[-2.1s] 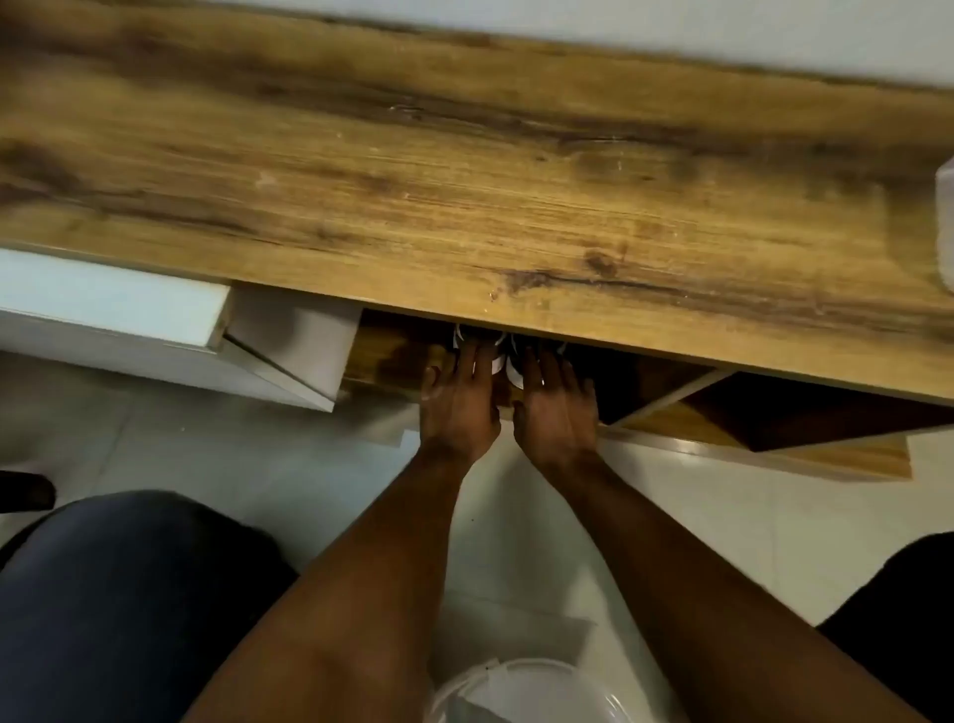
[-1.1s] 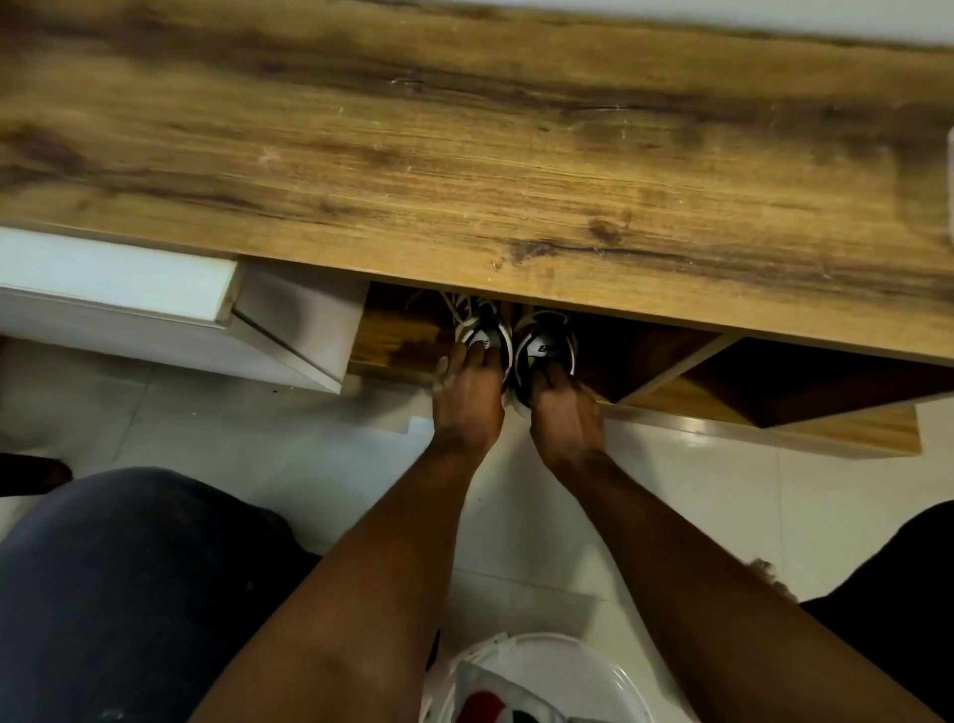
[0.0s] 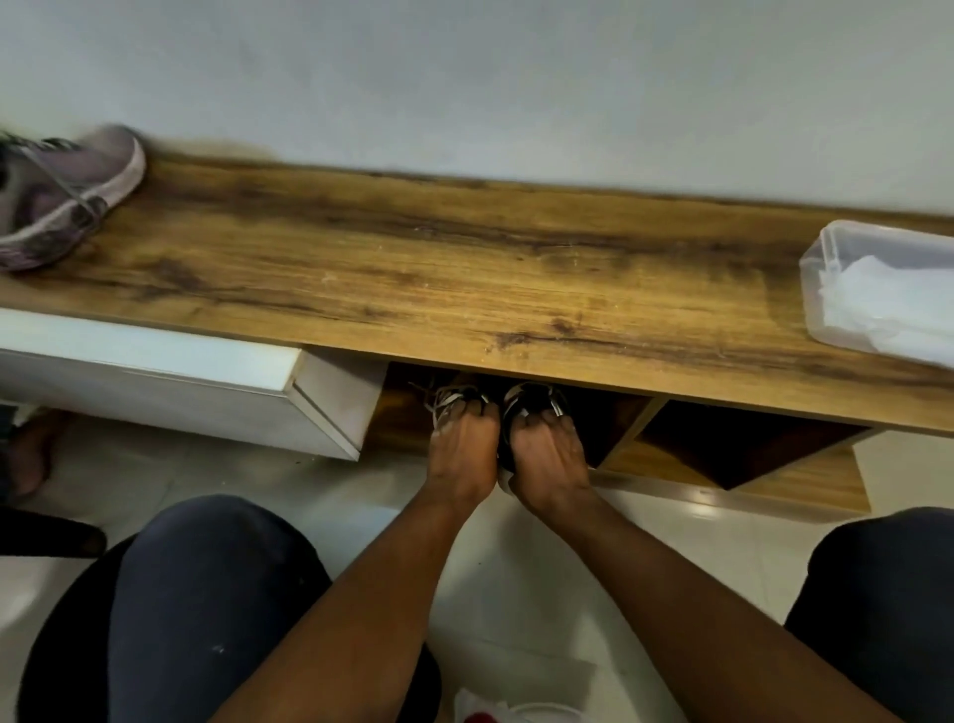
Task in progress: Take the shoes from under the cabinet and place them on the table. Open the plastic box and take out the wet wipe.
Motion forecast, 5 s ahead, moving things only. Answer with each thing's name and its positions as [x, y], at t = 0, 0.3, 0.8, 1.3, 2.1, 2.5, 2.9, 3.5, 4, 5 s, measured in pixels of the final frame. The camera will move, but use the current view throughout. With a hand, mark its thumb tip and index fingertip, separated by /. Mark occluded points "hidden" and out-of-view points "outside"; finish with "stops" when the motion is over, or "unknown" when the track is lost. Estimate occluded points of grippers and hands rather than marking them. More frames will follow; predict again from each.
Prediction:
peach and green sneaker: [461, 405] [455, 406] [497, 482] [567, 426] [634, 206] [596, 211] [593, 212] [590, 239] [582, 248] [561, 243]
peach and green sneaker: [531, 410] [534, 408] [565, 503] [781, 486] [702, 211] [678, 216] [671, 226] [669, 234] [665, 247] [660, 247]
left hand: [493, 450]/[495, 414] [497, 436]/[501, 412] [519, 392]/[521, 396] [672, 288]/[647, 277] [607, 229]/[648, 171] [591, 268]/[616, 231] [626, 286]/[629, 246] [592, 229]/[589, 186] [583, 243]/[577, 184] [597, 197]/[590, 136]
right hand: [511, 463]/[519, 423] [505, 473]/[520, 429] [530, 444]/[567, 428] [690, 367]/[765, 348] [709, 267]/[699, 224] [659, 301]/[655, 254] [659, 317]/[649, 277] [675, 213]/[679, 208] [677, 220]/[696, 193] [723, 184]/[742, 176]

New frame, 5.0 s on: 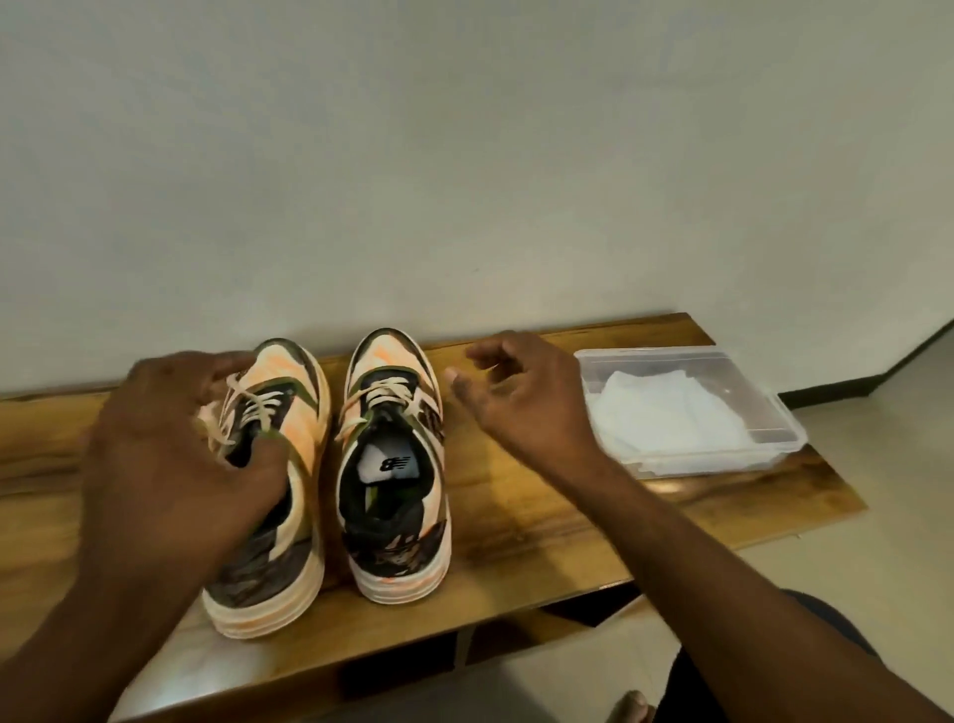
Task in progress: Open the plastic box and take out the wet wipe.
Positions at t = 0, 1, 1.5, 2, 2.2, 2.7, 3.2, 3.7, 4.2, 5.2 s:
clear plastic box with hinged lid: [683, 410] [599, 389] [551, 385] [554, 383] [552, 384] [553, 384] [555, 383] [567, 386] [566, 384] [597, 411]
left hand: [283, 436]/[258, 357] [622, 464]/[622, 403] [540, 454]/[551, 409] [536, 444]/[549, 409] [539, 440]/[551, 411] [537, 452]/[541, 424] [547, 455]/[548, 442] [531, 463]/[533, 390] [527, 428]/[514, 387] [514, 279]/[491, 345]
right hand: [447, 369]/[469, 349] [646, 460]/[641, 383] [596, 451]/[594, 375] [630, 429]/[602, 374] [627, 439]/[613, 374] [633, 440]/[620, 380] [630, 442]/[616, 378] [660, 448]/[645, 363] [667, 402]/[663, 365] [664, 282]/[666, 279]

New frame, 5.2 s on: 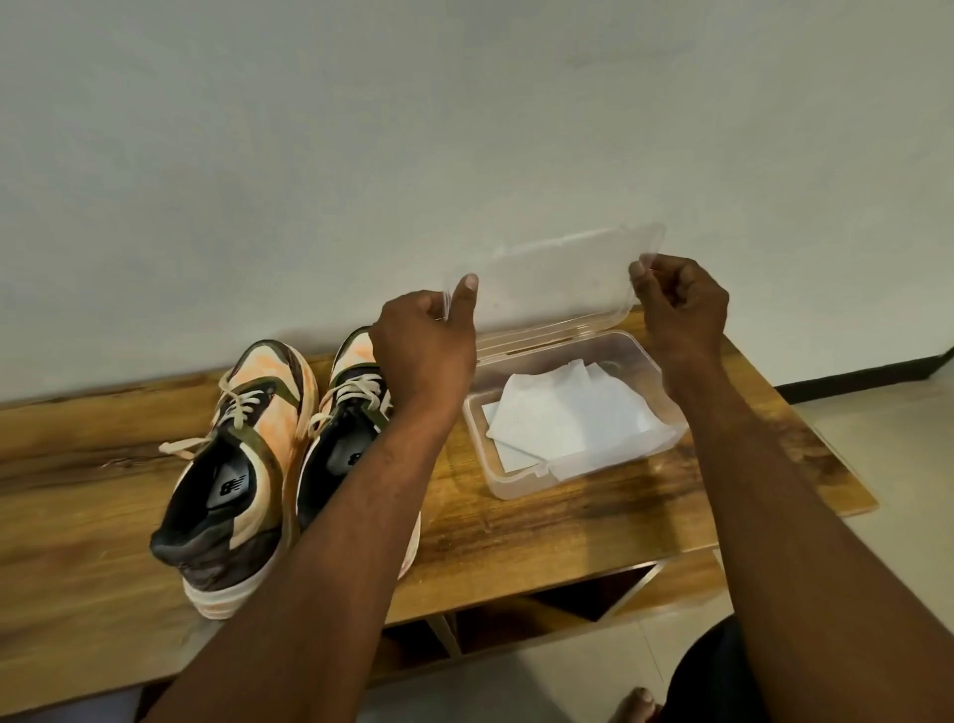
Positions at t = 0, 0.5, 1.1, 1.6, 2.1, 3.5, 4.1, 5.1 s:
clear plastic box with hinged lid: [569, 402] [594, 414] [601, 423] [609, 436] [609, 436] [609, 436] [616, 432] [638, 406]
white wet wipe: [574, 413] [574, 413] [574, 413] [622, 431] [630, 429] [616, 332] [650, 322] [576, 282]
left hand: [466, 273]/[448, 339] [487, 333]/[481, 350] [511, 353]/[473, 341] [551, 406]/[545, 398] [548, 392]/[550, 393] [547, 274]/[547, 274] [497, 362]/[481, 351] [525, 352]/[527, 353]
right hand: [636, 266]/[642, 263] [656, 313]/[656, 300] [645, 306]/[656, 309] [616, 390]/[635, 392] [625, 378]/[640, 377] [599, 329]/[599, 320] [627, 292]/[620, 289] [587, 261]/[578, 249]

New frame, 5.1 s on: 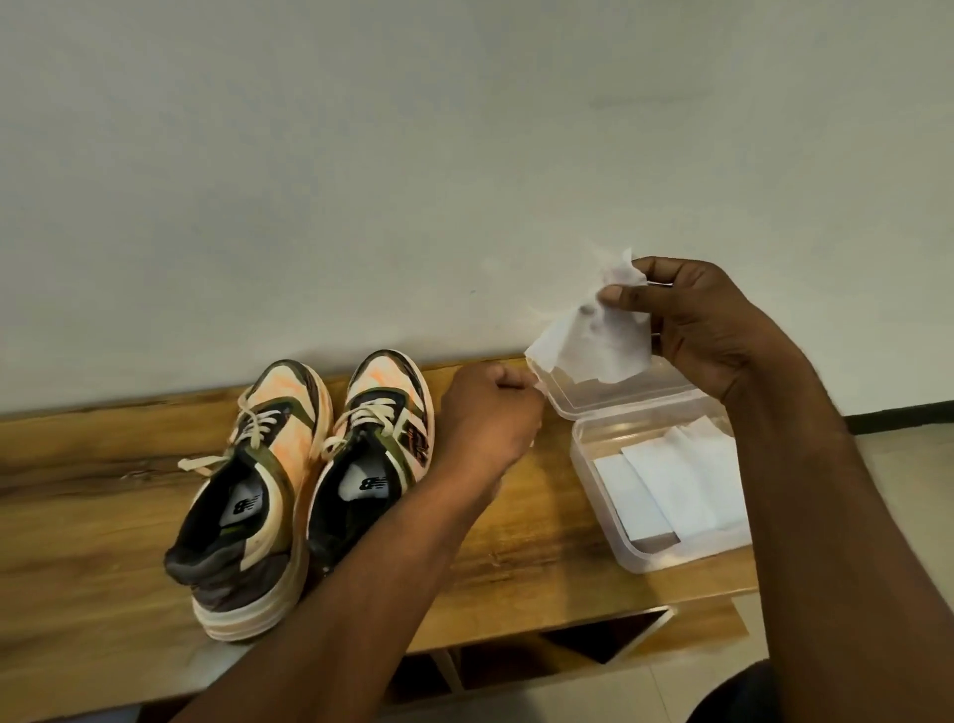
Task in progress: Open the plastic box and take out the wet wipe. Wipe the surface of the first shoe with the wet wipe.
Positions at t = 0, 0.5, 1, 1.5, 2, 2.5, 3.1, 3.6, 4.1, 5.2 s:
peach and green sneaker: [253, 496] [253, 496] [253, 496] [253, 496] [253, 496] [253, 496] [253, 496] [253, 496] [252, 537] [210, 485]
white wet wipe: [599, 331] [426, 348] [339, 348] [340, 360] [333, 353] [337, 368] [314, 363] [356, 389] [442, 375] [449, 391]
left hand: [541, 383]/[544, 384] [361, 338]/[364, 360] [252, 329]/[245, 321] [280, 365]/[267, 341] [262, 330]/[260, 332] [290, 361]/[289, 340] [270, 359]/[281, 336] [319, 366]/[327, 348] [309, 428]/[296, 367] [416, 471]/[383, 472]
right hand: [607, 297]/[598, 284] [451, 299]/[446, 287] [386, 323]/[387, 293] [374, 327]/[377, 314] [357, 302]/[363, 302] [360, 352]/[353, 315] [378, 380]/[338, 368] [351, 373]/[348, 334] [439, 359]/[435, 348] [467, 380]/[455, 365]

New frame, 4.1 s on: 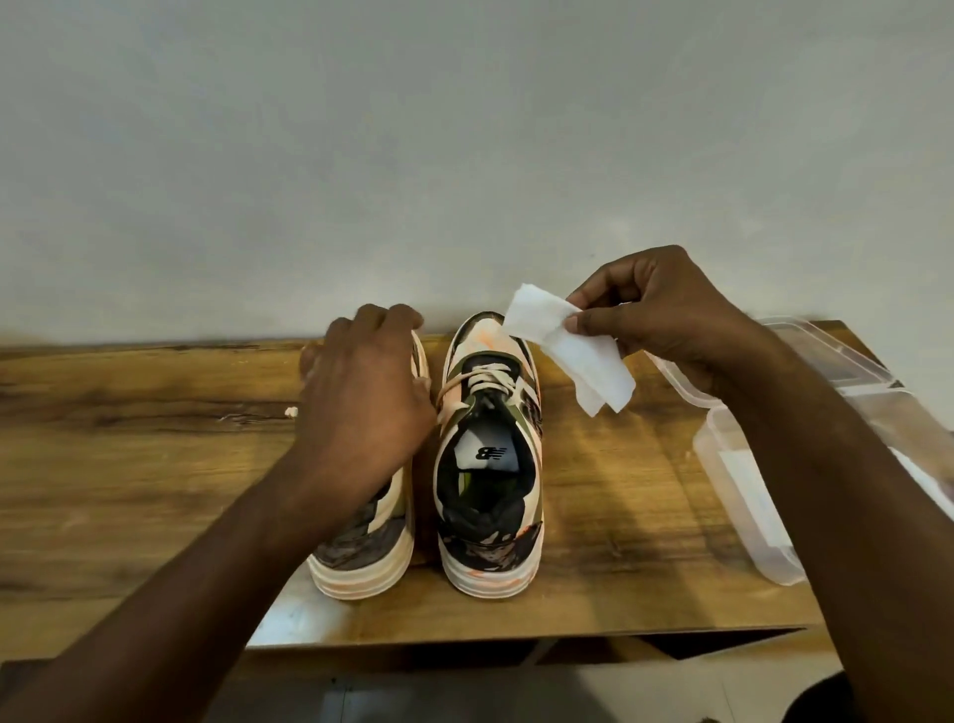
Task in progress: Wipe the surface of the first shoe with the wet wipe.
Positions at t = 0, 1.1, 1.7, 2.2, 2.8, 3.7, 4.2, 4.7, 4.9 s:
peach and green sneaker: [373, 499] [337, 442] stops
peach and green sneaker: [489, 452] [496, 425] [511, 427] [494, 428] [497, 399] [500, 387] [502, 383] [504, 381] [497, 403]
white wet wipe: [572, 346] [568, 363] [587, 331] [536, 365] [524, 378] [479, 378] [454, 404] [461, 396] [499, 364]
left hand: [428, 390]/[418, 323] [551, 448]/[514, 446] [475, 410]/[479, 381] [473, 399]/[474, 367] [466, 369]/[469, 355] [459, 362]/[469, 365] [461, 362]/[472, 364] [466, 361]/[471, 358] [470, 365]/[476, 361]
right hand: [575, 327]/[573, 314] [594, 354]/[583, 336] [621, 311]/[591, 293] [559, 350]/[545, 334] [523, 382]/[524, 354] [484, 408]/[472, 379] [467, 420]/[457, 395] [472, 416]/[458, 396] [518, 370]/[508, 350]

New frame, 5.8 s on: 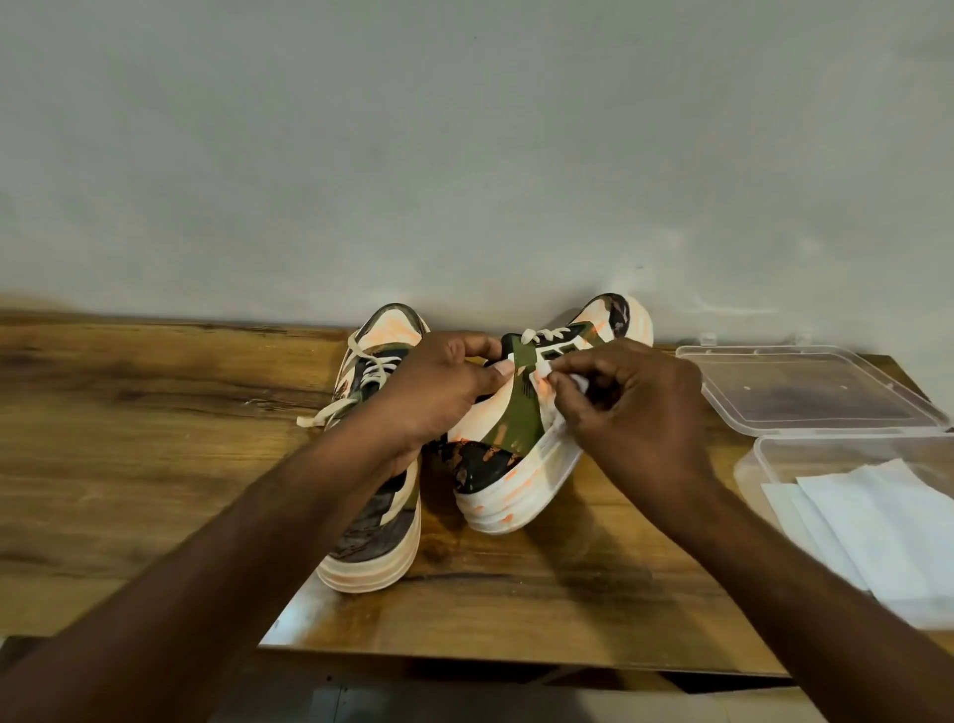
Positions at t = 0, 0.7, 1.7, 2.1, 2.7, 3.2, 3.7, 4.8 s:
peach and green sneaker: [534, 410] [543, 389] [537, 392] [540, 391] [541, 390] [539, 393] [537, 404] [538, 405]
white wet wipe: [546, 368] [507, 426] [524, 402] [489, 429] [496, 421] [513, 412] [522, 403] [511, 390]
right hand: [561, 381]/[553, 359] [508, 434]/[496, 409] [528, 411]/[520, 388] [501, 451]/[485, 419] [519, 444]/[496, 418] [535, 426]/[514, 406] [539, 415]/[524, 392] [531, 404]/[521, 378]

